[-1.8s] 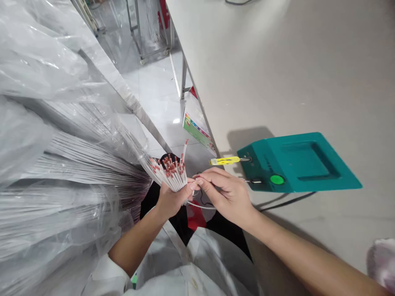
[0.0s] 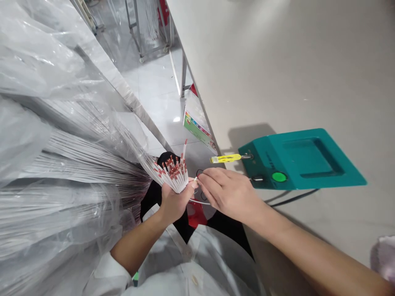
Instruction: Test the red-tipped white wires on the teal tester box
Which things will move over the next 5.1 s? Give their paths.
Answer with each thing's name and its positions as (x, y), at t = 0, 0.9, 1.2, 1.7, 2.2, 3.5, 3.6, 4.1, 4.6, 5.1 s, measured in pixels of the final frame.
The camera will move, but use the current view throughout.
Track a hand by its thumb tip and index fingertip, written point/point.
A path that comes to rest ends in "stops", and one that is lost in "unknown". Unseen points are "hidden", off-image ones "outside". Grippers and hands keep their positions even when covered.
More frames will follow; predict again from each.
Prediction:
bundle of red-tipped white wires: (176, 176) (183, 167) (186, 160) (189, 154) (196, 155) (169, 177) (166, 176) (164, 170) (173, 166) (180, 171)
left hand: (195, 181)/(197, 190) (202, 177)/(200, 181) (205, 171)/(203, 158) (211, 165)/(206, 155) (217, 168)/(211, 156) (188, 190)/(187, 191) (185, 189)/(185, 188) (181, 184)/(177, 183) (191, 174)/(192, 179) (195, 176)/(195, 169)
right hand: (202, 183)/(200, 183) (211, 180)/(211, 183) (245, 164)/(232, 158) (241, 154)/(239, 160) (236, 159)/(230, 151) (192, 192)/(185, 187) (195, 193)/(187, 178) (192, 192)/(182, 182) (198, 175)/(196, 185) (195, 178)/(192, 187)

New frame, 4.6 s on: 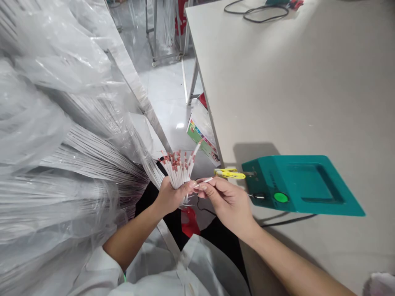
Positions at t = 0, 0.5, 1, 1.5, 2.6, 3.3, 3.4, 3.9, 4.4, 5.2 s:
bundle of red-tipped white wires: (178, 172) (185, 178) (183, 176) (192, 175) (181, 178) (177, 171) (177, 171) (179, 176) (178, 178) (187, 179)
left hand: (195, 182)/(195, 187) (200, 185)/(200, 178) (201, 185)/(198, 184) (206, 192)/(198, 196) (201, 196)/(193, 191) (202, 186)/(195, 187) (202, 185)/(196, 187) (199, 186)/(199, 191) (200, 187)/(198, 197) (204, 191)/(199, 200)
right hand: (203, 184)/(200, 193) (199, 187)/(195, 195) (211, 185)/(202, 185) (212, 189)/(206, 192) (203, 193)/(200, 196) (205, 182)/(199, 182) (205, 181)/(199, 182) (209, 190)/(205, 190) (206, 183)/(202, 188) (208, 190)/(206, 189)

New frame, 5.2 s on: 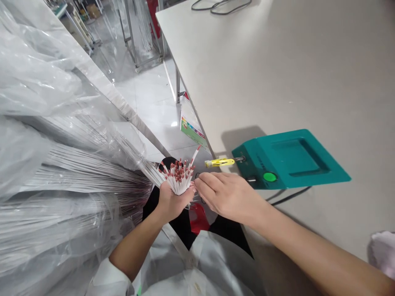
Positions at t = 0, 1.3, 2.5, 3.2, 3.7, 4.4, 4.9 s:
bundle of red-tipped white wires: (179, 178) (188, 157) (166, 172) (165, 173) (161, 171) (141, 169) (163, 175)
left hand: (196, 187)/(193, 196) (209, 170)/(204, 159) (187, 183)/(187, 184) (187, 188)/(181, 180) (179, 180)/(177, 182) (158, 172)/(158, 176) (179, 185)/(180, 182)
right hand: (200, 185)/(198, 185) (234, 157)/(233, 166) (194, 191)/(187, 183) (200, 212)/(202, 220) (200, 211)/(198, 220) (208, 260)/(192, 241) (179, 204)/(185, 209)

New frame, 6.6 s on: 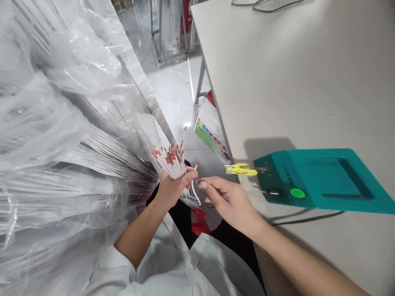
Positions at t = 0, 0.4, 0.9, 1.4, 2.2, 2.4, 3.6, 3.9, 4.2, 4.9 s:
bundle of red-tipped white wires: (173, 164) (188, 171) (188, 165) (192, 172) (180, 170) (182, 170) (189, 175) (184, 171) (184, 172) (189, 180)
left hand: (196, 172)/(195, 174) (208, 183)/(206, 186) (205, 180)/(201, 188) (212, 185)/(206, 190) (206, 186)/(202, 189) (208, 182)/(205, 188) (211, 188)/(206, 196) (204, 181)/(205, 186) (206, 182)/(205, 188) (212, 190)/(211, 192)
right hand: (202, 184)/(198, 189) (214, 180)/(211, 181) (219, 188)/(211, 190) (220, 183)/(212, 183) (209, 181)/(204, 182) (213, 177)/(207, 179) (217, 185)/(212, 185) (215, 187)/(215, 191) (217, 181)/(208, 177) (216, 187)/(216, 194)

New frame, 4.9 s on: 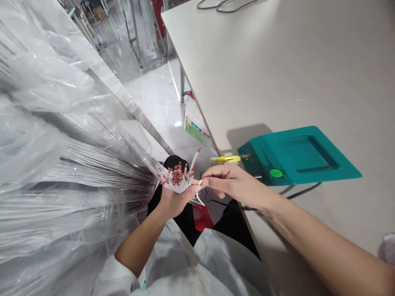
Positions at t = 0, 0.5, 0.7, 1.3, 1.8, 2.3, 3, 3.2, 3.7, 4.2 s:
bundle of red-tipped white wires: (178, 179) (175, 174) (178, 174) (177, 170) (184, 170) (188, 159) (195, 157) (196, 158) (185, 162) (174, 170)
left hand: (200, 185)/(200, 188) (197, 181)/(197, 183) (199, 180)/(198, 189) (195, 179)/(196, 185) (202, 179)/(202, 180) (209, 167)/(206, 157) (216, 166)/(211, 156) (217, 166)/(211, 156) (206, 170)/(201, 161) (196, 180)/(196, 182)
right hand: (203, 182)/(204, 189) (200, 178)/(197, 177) (205, 178)/(198, 181) (208, 181)/(208, 185) (218, 178)/(217, 178) (236, 156)/(231, 154) (240, 154)/(238, 160) (231, 160)/(225, 148) (223, 172)/(220, 154) (200, 179)/(195, 175)

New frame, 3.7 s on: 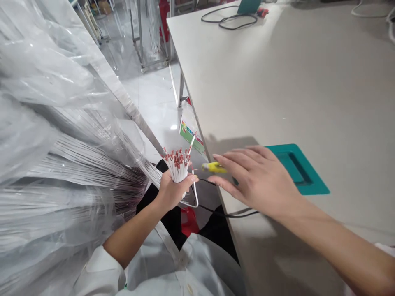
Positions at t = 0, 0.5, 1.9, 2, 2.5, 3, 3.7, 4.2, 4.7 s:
bundle of red-tipped white wires: (178, 166) (167, 174) (168, 167) (173, 170) (181, 177) (170, 167) (168, 176) (166, 175) (171, 179)
left hand: (197, 176)/(193, 166) (187, 185)/(186, 186) (184, 178)/(185, 182) (186, 179)/(187, 180) (189, 192)/(187, 197) (186, 178)/(185, 185) (188, 191)/(186, 192) (188, 184)/(185, 191) (190, 188)/(191, 190)
right hand: (212, 179)/(211, 162) (190, 185)/(186, 180) (193, 184)/(190, 185) (193, 184)/(190, 186) (196, 191)/(192, 194) (199, 188)/(194, 191) (191, 189)/(189, 191) (189, 183)/(187, 183) (193, 183)/(191, 184)

